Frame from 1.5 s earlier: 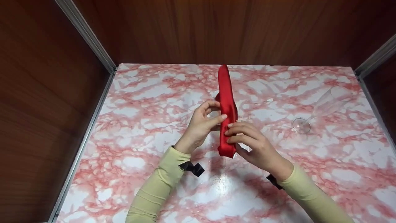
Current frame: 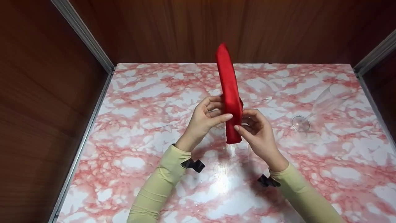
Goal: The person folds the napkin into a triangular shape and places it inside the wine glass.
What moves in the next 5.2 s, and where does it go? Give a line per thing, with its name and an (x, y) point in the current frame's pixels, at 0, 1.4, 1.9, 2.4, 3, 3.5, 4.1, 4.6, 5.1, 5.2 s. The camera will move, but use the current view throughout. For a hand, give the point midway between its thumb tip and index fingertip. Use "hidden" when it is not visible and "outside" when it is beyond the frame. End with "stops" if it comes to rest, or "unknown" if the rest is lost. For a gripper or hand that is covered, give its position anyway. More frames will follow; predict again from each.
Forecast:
red satin napkin: (231, 96) (228, 90) (231, 85) (233, 85) (231, 85) (228, 84) (229, 84) (228, 83) stops
left hand: (230, 105) (232, 102) (236, 101) (238, 101) (235, 102) (232, 100) (233, 100) (232, 99) stops
right hand: (241, 118) (235, 119) (238, 122) (240, 122) (249, 123) (271, 127) (302, 128) (321, 125) (338, 113) (340, 111)

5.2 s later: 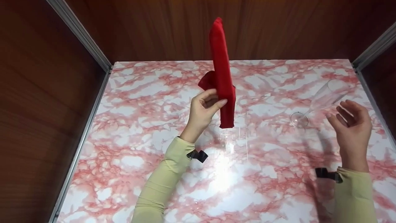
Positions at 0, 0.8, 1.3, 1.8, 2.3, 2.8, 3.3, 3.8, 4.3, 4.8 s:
red satin napkin: (223, 79) (222, 79) (222, 79) (221, 78) (222, 77) (221, 77) (218, 76) (219, 75) (217, 68) (222, 59)
clear wine glass: (320, 101) (320, 101) (320, 101) (315, 102) (280, 108) (259, 111) (243, 115) stops
left hand: (228, 95) (226, 95) (227, 95) (225, 95) (227, 94) (226, 94) (223, 93) (224, 92) (222, 87) (225, 78)
right hand: (338, 106) (331, 94) (331, 94) (323, 95) (288, 101) (264, 105) (248, 109) (248, 110) (259, 106) (264, 97)

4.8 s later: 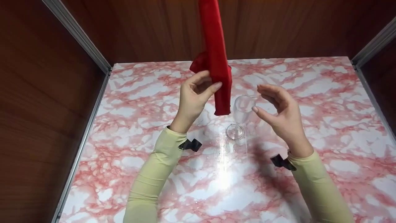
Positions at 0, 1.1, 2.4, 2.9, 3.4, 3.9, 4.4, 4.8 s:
red satin napkin: (218, 59) (249, 49) (252, 58) (250, 63) (249, 68) (248, 73) (245, 75) (245, 75)
left hand: (221, 78) (251, 67) (250, 85) (248, 89) (247, 93) (247, 97) stops
right hand: (260, 96) (261, 70) (261, 87) (259, 92) (257, 95) (256, 97) stops

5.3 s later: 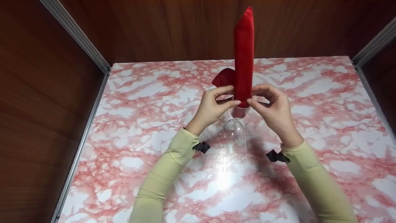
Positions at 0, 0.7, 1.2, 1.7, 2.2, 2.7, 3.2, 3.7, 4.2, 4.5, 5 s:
red satin napkin: (243, 71) (241, 62) (240, 64) (242, 62) (251, 65) (248, 89) (240, 102) (240, 104) (241, 103) (242, 103) (244, 103)
left hand: (241, 93) (239, 82) (239, 80) (239, 80) (237, 80) (237, 79) (238, 82) (237, 84) (238, 86) (237, 87) (237, 89)
right hand: (252, 94) (251, 84) (249, 77) (248, 76) (250, 79) (252, 84) (253, 90) stops

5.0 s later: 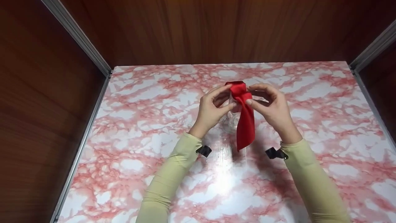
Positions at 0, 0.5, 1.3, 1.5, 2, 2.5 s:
red satin napkin: (244, 106) (244, 102) (239, 97) (238, 96) (237, 92) (239, 92)
right hand: (251, 92) (247, 95) (248, 91) (247, 89) (247, 83) (250, 83)

